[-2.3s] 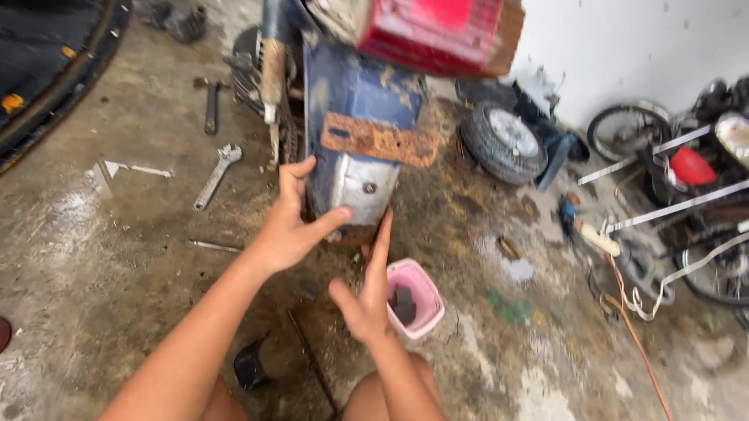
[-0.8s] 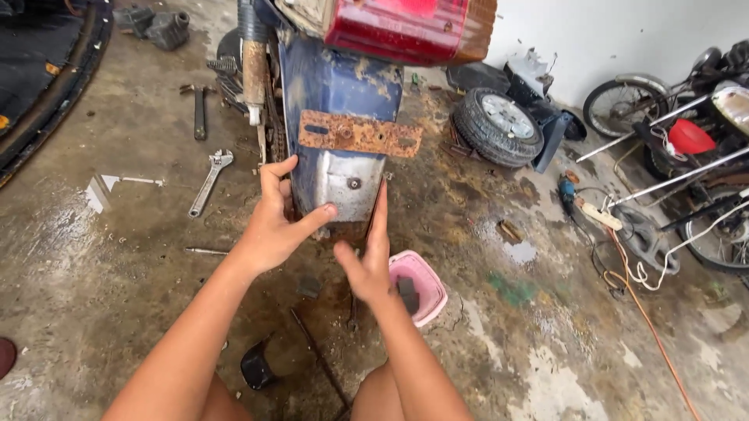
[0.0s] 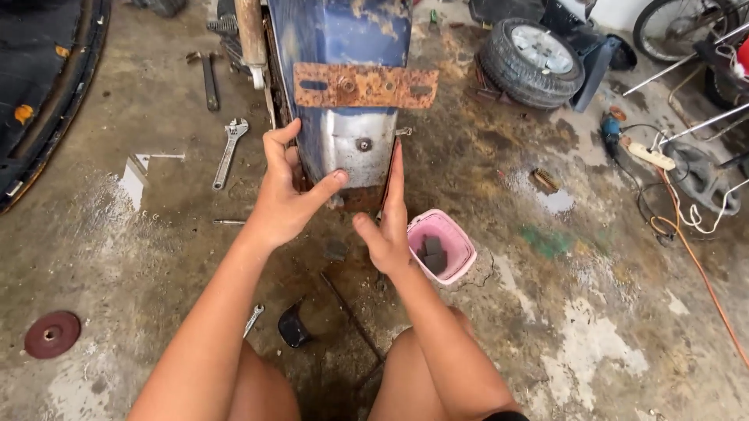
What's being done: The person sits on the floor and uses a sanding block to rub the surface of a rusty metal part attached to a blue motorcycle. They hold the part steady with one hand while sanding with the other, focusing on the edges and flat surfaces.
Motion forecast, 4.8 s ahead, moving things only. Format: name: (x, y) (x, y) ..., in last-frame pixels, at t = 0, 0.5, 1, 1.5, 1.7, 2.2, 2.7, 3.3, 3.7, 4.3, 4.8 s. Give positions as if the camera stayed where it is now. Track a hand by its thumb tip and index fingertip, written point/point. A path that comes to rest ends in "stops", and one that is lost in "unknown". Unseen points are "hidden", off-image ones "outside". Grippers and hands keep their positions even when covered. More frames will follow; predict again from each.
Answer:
reddish-brown sandpaper sheet: (386, 181) (387, 191) (390, 173) (388, 190) (393, 178) (394, 183) (396, 179) (400, 168) (396, 184) (394, 171) (387, 204)
right hand: (347, 219)/(398, 147) (349, 243)/(397, 165) (352, 210)/(400, 142) (340, 246)/(397, 167) (341, 233)/(400, 153) (340, 238)/(400, 159) (338, 236)/(401, 158) (349, 220)/(408, 146) (342, 248)/(402, 159) (345, 218)/(402, 148) (331, 263)/(399, 182)

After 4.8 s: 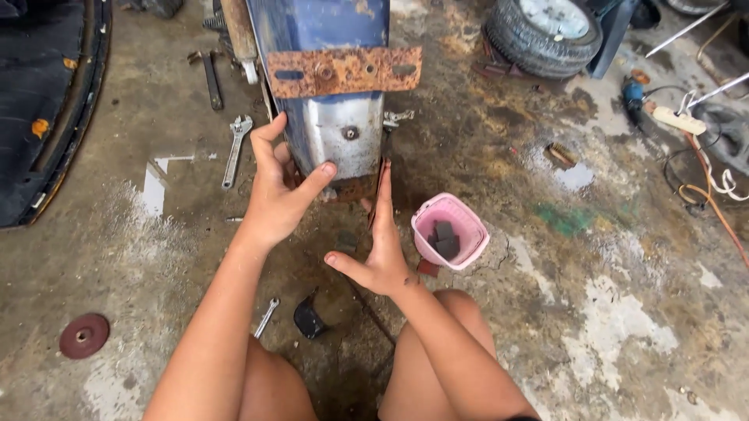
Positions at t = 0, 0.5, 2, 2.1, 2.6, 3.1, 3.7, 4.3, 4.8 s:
reddish-brown sandpaper sheet: (378, 193) (382, 157) (381, 188) (383, 165) (382, 177) (381, 178) (378, 190) (379, 195) (383, 169)
right hand: (325, 256)/(389, 170) (330, 213)/(390, 129) (323, 256)/(391, 160) (327, 225)/(390, 139) (318, 241)/(388, 150) (322, 234)/(389, 149) (312, 255)/(390, 166) (307, 251)/(388, 164) (318, 233)/(394, 149)

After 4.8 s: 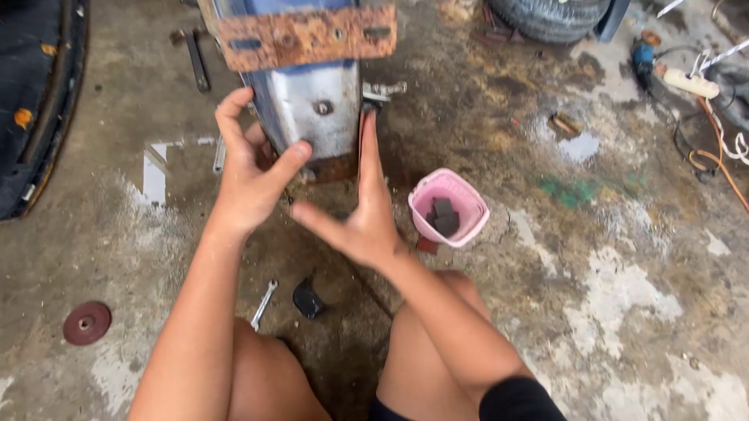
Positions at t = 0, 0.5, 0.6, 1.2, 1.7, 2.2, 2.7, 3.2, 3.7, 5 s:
reddish-brown sandpaper sheet: (360, 143) (365, 155) (361, 169) (359, 176) (364, 146) (355, 177) (359, 178) (364, 167) (365, 158) (365, 159)
left hand: (307, 148)/(251, 90) (306, 143)/(252, 86) (305, 147)/(252, 91) (306, 143)/(261, 95) stops
right hand: (294, 215)/(372, 120) (298, 218)/(371, 123) (295, 243)/(372, 142) (290, 247)/(373, 155) (298, 193)/(378, 120) (286, 241)/(370, 154) (293, 231)/(372, 154) (334, 199)/(376, 138) (352, 197)/(379, 137) (354, 203)/(376, 142)

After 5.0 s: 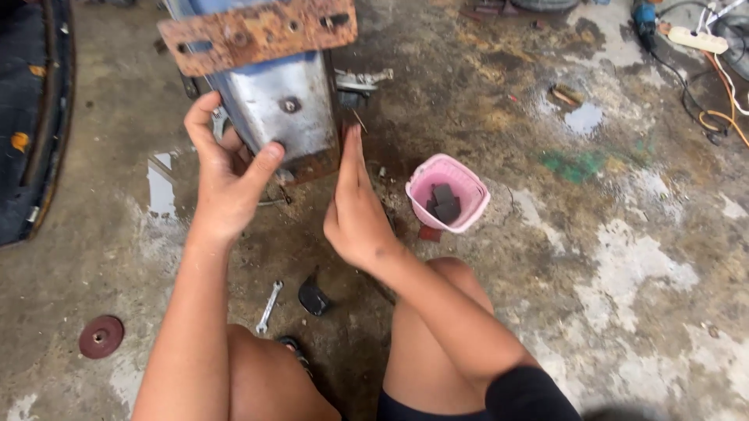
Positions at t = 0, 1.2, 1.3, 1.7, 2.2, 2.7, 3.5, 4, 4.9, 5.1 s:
reddish-brown sandpaper sheet: (343, 152) (343, 151) (339, 180) (343, 151) (338, 175) (336, 185) (343, 149) (344, 149) (373, 154) (367, 150)
right hand: (337, 198)/(351, 133) (317, 206)/(359, 116) (315, 221)/(354, 147) (320, 200)/(353, 119) (314, 215)/(349, 143) (309, 214)/(348, 137) (316, 190)/(357, 112) (321, 193)/(357, 117) (370, 168)/(372, 136) (367, 163)/(366, 134)

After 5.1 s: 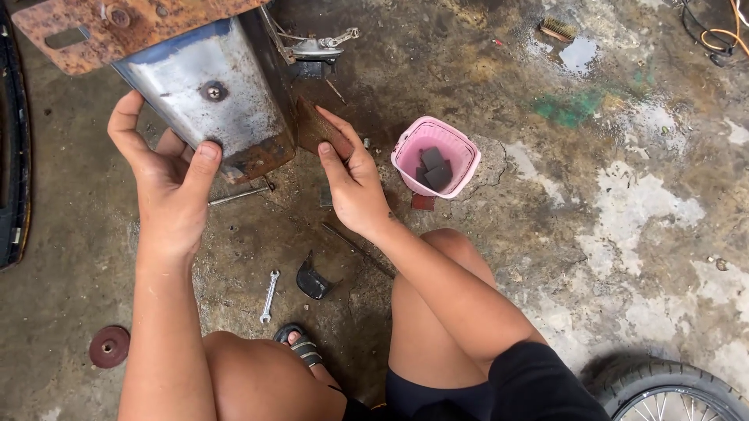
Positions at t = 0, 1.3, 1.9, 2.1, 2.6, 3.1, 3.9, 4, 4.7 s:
reddish-brown sandpaper sheet: (320, 130) (296, 134) (290, 128) (289, 110) (286, 130) (285, 152) (276, 159) (274, 136) (282, 157)
left hand: (210, 144)/(147, 103) (209, 144)/(144, 101) (207, 141)/(148, 102) (207, 142)/(146, 102) (209, 142)/(142, 99) (214, 142)/(137, 96) (205, 142)/(129, 93) (208, 140)/(130, 89) (214, 144)/(135, 94)
right hand: (321, 145)/(315, 111) (298, 170)/(297, 126) (292, 174)/(294, 118) (290, 145)/(291, 91) (280, 159)/(287, 100) (291, 181)/(289, 126) (279, 190)/(282, 132) (272, 159)/(278, 107) (279, 176)/(284, 119)

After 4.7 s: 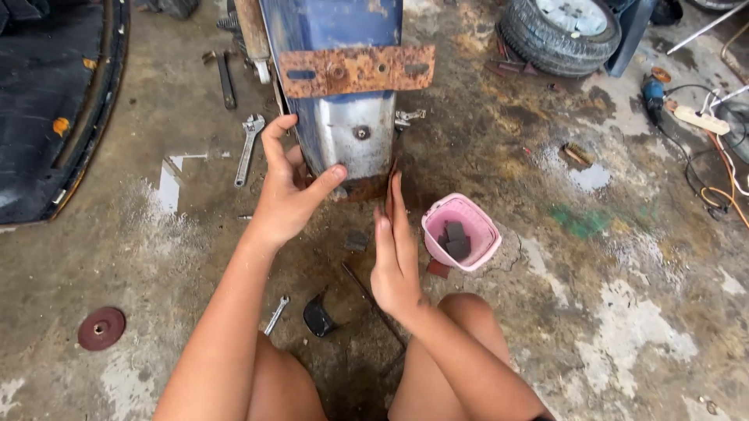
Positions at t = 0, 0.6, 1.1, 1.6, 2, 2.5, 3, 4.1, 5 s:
reddish-brown sandpaper sheet: (390, 193) (389, 193) (395, 174) (398, 166) (396, 188) (398, 182) (396, 185) (410, 180) (406, 181)
right hand: (387, 206)/(398, 166) (383, 217)/(400, 176) (390, 196)/(400, 159) (398, 189)/(404, 156) (393, 218)/(404, 176) (403, 211)/(405, 171) (402, 206)/(403, 170) (434, 197)/(422, 181) (397, 192)/(406, 154)

